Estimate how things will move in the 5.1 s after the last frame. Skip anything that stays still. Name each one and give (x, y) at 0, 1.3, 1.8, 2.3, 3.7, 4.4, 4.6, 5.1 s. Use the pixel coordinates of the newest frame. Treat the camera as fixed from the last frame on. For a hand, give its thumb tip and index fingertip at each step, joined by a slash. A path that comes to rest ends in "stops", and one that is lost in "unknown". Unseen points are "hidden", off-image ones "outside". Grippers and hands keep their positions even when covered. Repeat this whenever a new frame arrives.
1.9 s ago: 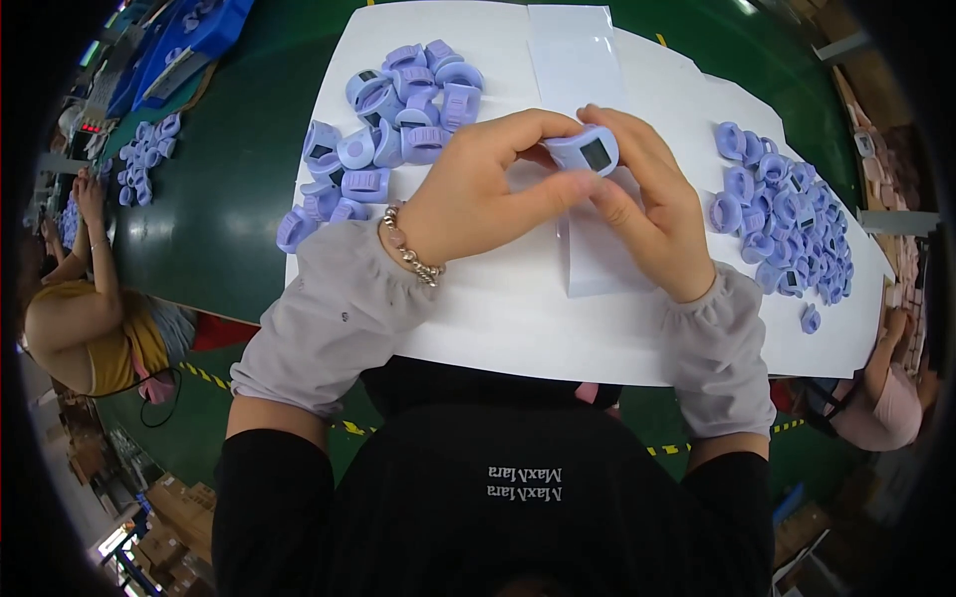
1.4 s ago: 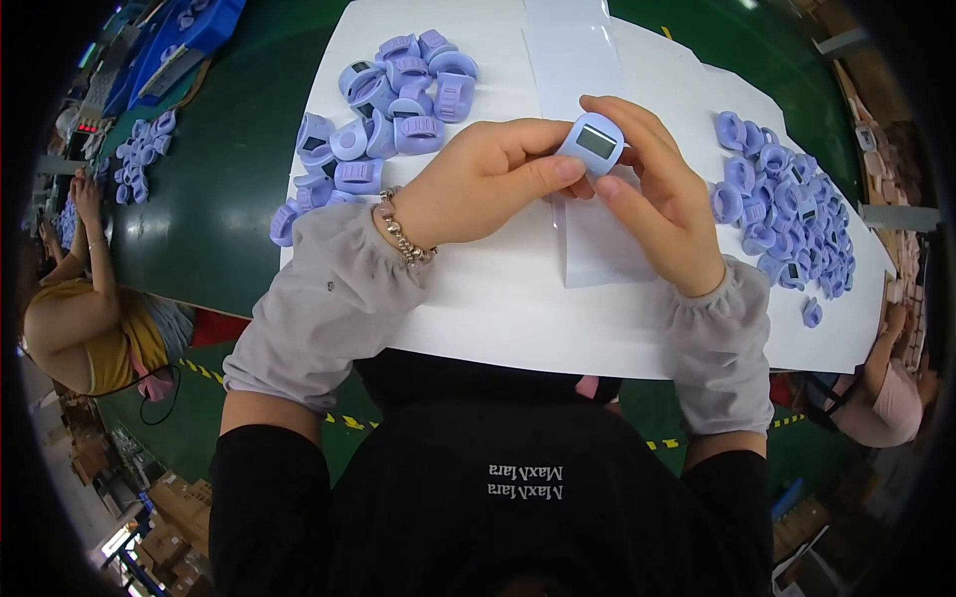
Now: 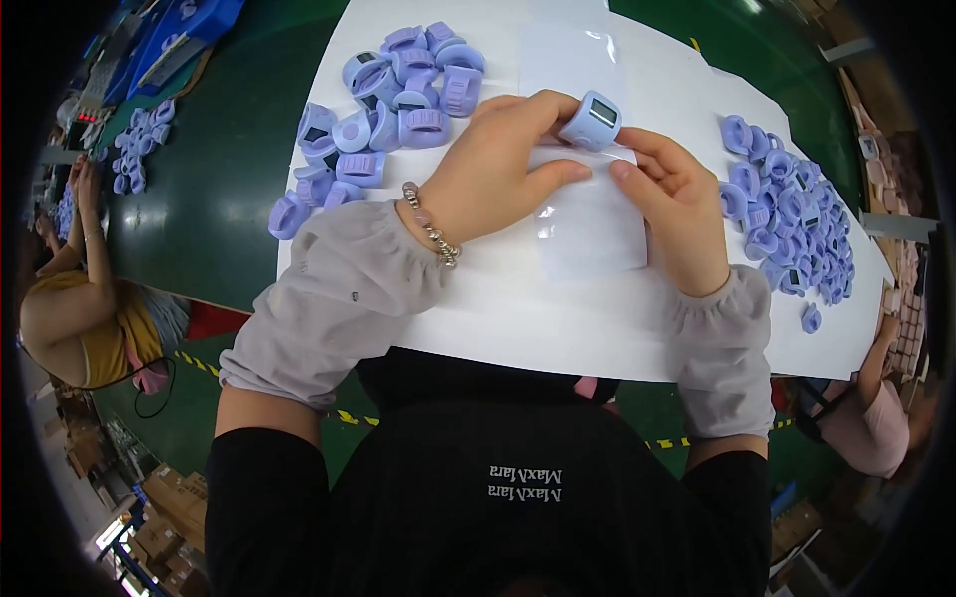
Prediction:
lavender finger counter: (593, 121) (611, 149) (618, 155) (620, 156) hidden hidden hidden hidden
lavender finger counter: (460, 91) (460, 91) (460, 91) (460, 91) (510, 86) (589, 163) (615, 160) (595, 135)
glossy strip of protective films: (583, 155) (581, 200) stops
left hand: (579, 171)/(578, 121) (604, 186)/(601, 148) (597, 185)/(605, 149) unknown
right hand: (621, 174)/(611, 135) (639, 173)/(645, 163) (638, 178)/(646, 166) (642, 178)/(647, 164) (693, 147)/(650, 100) (588, 204)/(593, 136) (597, 191)/(617, 130) (619, 180)/(625, 117)

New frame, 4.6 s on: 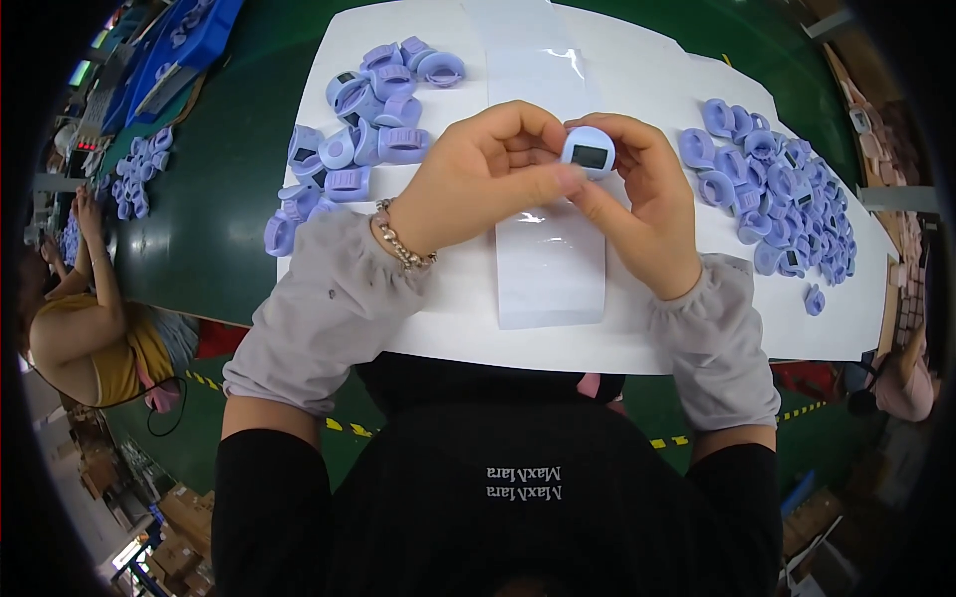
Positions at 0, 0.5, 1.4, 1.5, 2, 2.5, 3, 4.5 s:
lavender finger counter: (587, 154) (567, 131) (525, 95) (523, 95) (545, 116) (579, 155) (575, 157) hidden
lavender finger counter: (441, 69) (441, 69) (441, 69) (441, 69) (441, 69) (441, 69) (441, 69) (566, 122)
glossy strip of protective films: (547, 209) (547, 209) (560, 138) (559, 137) (569, 158) (570, 205) stops
left hand: (556, 161)/(564, 141) (550, 160)/(569, 138) (546, 137)/(545, 102) (545, 135)/(544, 103) (554, 157)/(556, 126) (564, 188)/(578, 165) (569, 192)/(582, 166) (546, 136)/(542, 134)
right hand: (573, 186)/(587, 124) (595, 173)/(595, 110) (594, 159)/(590, 130) (594, 159)/(588, 131) (600, 180)/(602, 171) (603, 176)/(604, 160) (593, 174)/(601, 165) (592, 165)/(573, 131)

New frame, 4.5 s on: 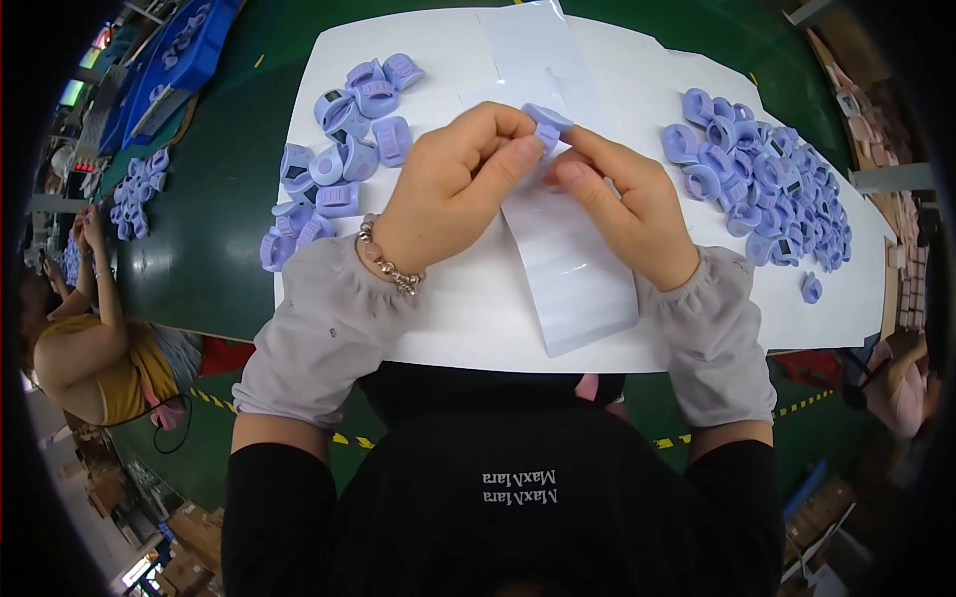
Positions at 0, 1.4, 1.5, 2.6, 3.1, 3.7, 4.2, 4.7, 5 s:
lavender finger counter: (545, 127) (521, 114) (517, 109) (524, 116) (563, 154) (565, 156) (563, 157) (563, 169) (584, 178)
glossy strip of protective films: (548, 199) (555, 160) (557, 151) (563, 160) (561, 208) stops
left hand: (527, 142)/(524, 140) (535, 150)/(538, 121) (535, 150)/(535, 118) (544, 158)/(540, 129) (550, 181)/(562, 154) (549, 186)/(559, 158) (556, 188)/(566, 159) (562, 204)/(571, 173) (548, 195)/(533, 161)
right hand: (574, 168)/(554, 135) (571, 203)/(572, 167) (572, 194)/(575, 162) (586, 176)/(595, 167) (581, 181)/(590, 173) (583, 180)/(593, 173) (584, 179)/(590, 168) (568, 178)/(565, 148) (595, 172)/(569, 159)

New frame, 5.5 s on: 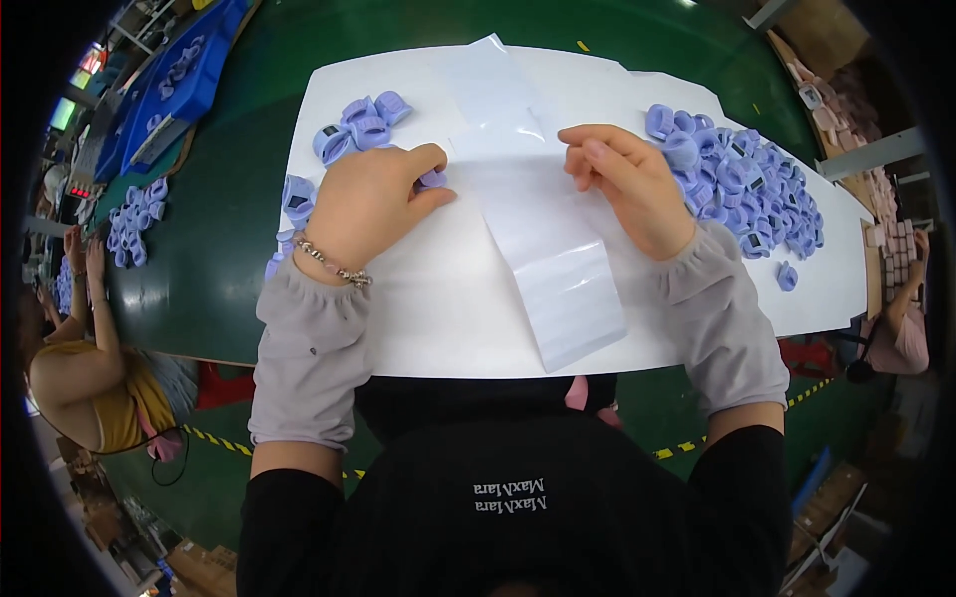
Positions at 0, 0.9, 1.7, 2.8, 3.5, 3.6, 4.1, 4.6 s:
lavender finger counter: (432, 179) (533, 164) (528, 166) (539, 178) (535, 174) (532, 171) (518, 147) (488, 136)
glossy strip of protective films: (530, 201) (530, 201) (530, 201) (530, 201) (530, 201) (530, 201) (539, 202) (505, 207)
left hand: (445, 191)/(425, 173) (515, 163)/(524, 195) (528, 189)/(541, 179) (534, 205)/(556, 189) (536, 207)/(552, 186) (535, 206)/(548, 181) (525, 176)/(532, 162) (510, 165)/(514, 140)
right hand: (591, 148)/(558, 141) (544, 198)/(522, 146) (548, 199)/(535, 143) (551, 212)/(534, 161) (554, 206)/(537, 154) (557, 201)/(541, 148) (592, 196)/(583, 159) (572, 250)/(550, 198)

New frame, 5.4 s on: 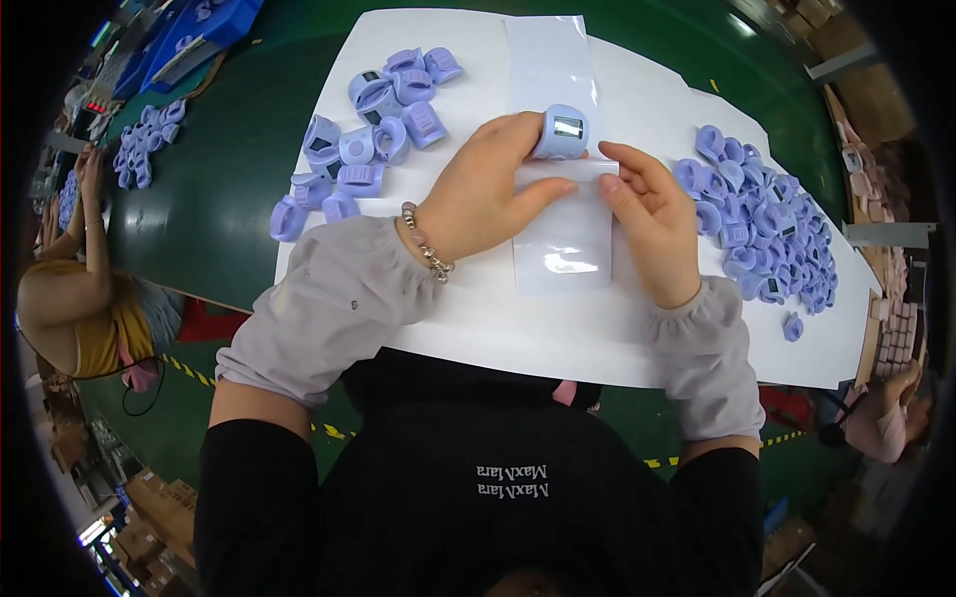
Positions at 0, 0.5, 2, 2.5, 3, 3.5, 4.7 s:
lavender finger counter: (563, 133) (557, 131) (589, 181) (591, 181) outside hidden hidden
lavender finger counter: (442, 64) (442, 64) (442, 64) (442, 64) (442, 64) (442, 64) (583, 116)
left hand: (564, 190)/(559, 142) (569, 182)/(558, 140) (583, 213)/(586, 191) (578, 215)/(581, 197) outside outside (570, 130)/(585, 118)
right hand: (604, 188)/(601, 151) (607, 194)/(600, 177) (607, 199)/(610, 189) (601, 192)/(595, 168) (591, 282)/(587, 233) (570, 265)/(557, 216) (592, 148)/(591, 92)

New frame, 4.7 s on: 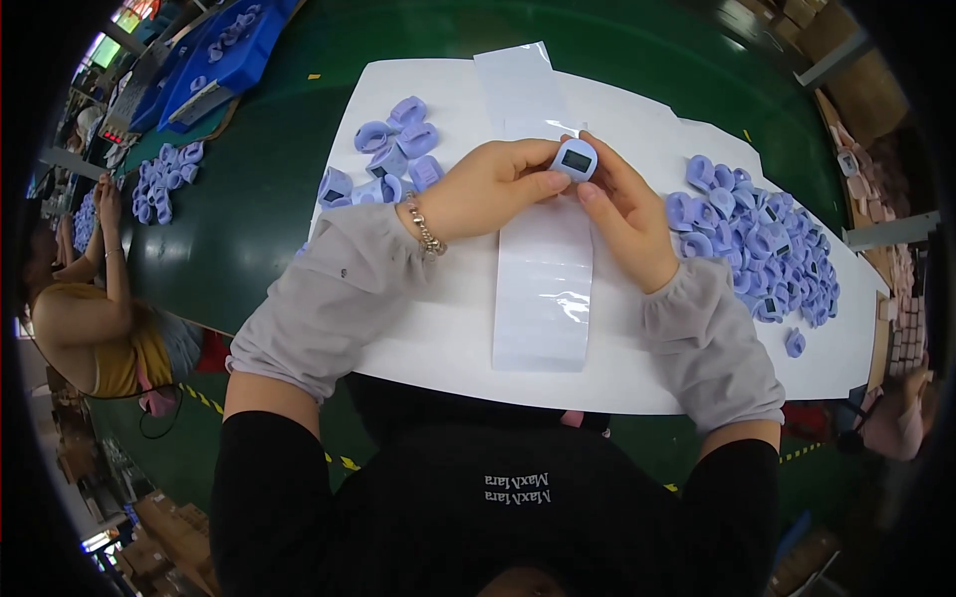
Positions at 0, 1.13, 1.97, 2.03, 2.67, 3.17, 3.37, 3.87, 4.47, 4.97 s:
lavender finger counter: (575, 161) (582, 171) (552, 135) (553, 131) (557, 136) (584, 167) (585, 168) (585, 170) (585, 175) (639, 201)
glossy strip of protective films: (545, 213) (545, 213) (553, 196) (558, 184) (566, 183) (569, 225) stops
left hand: (562, 177)/(577, 163) (566, 195)/(578, 184) (567, 176)/(560, 150) (568, 183)/(559, 150) (564, 179)/(562, 147) (571, 195)/(581, 168) (577, 198)/(584, 175) (579, 201)/(583, 177) (575, 204)/(582, 180) (562, 220)/(559, 188)
right hand: (584, 192)/(581, 137) (585, 199)/(578, 149) (577, 221)/(575, 194) (584, 207)/(583, 184) (602, 196)/(604, 187) (605, 188)/(605, 177) (603, 188)/(603, 176) (604, 188)/(603, 177) (600, 189)/(604, 175) (634, 215)/(642, 182)

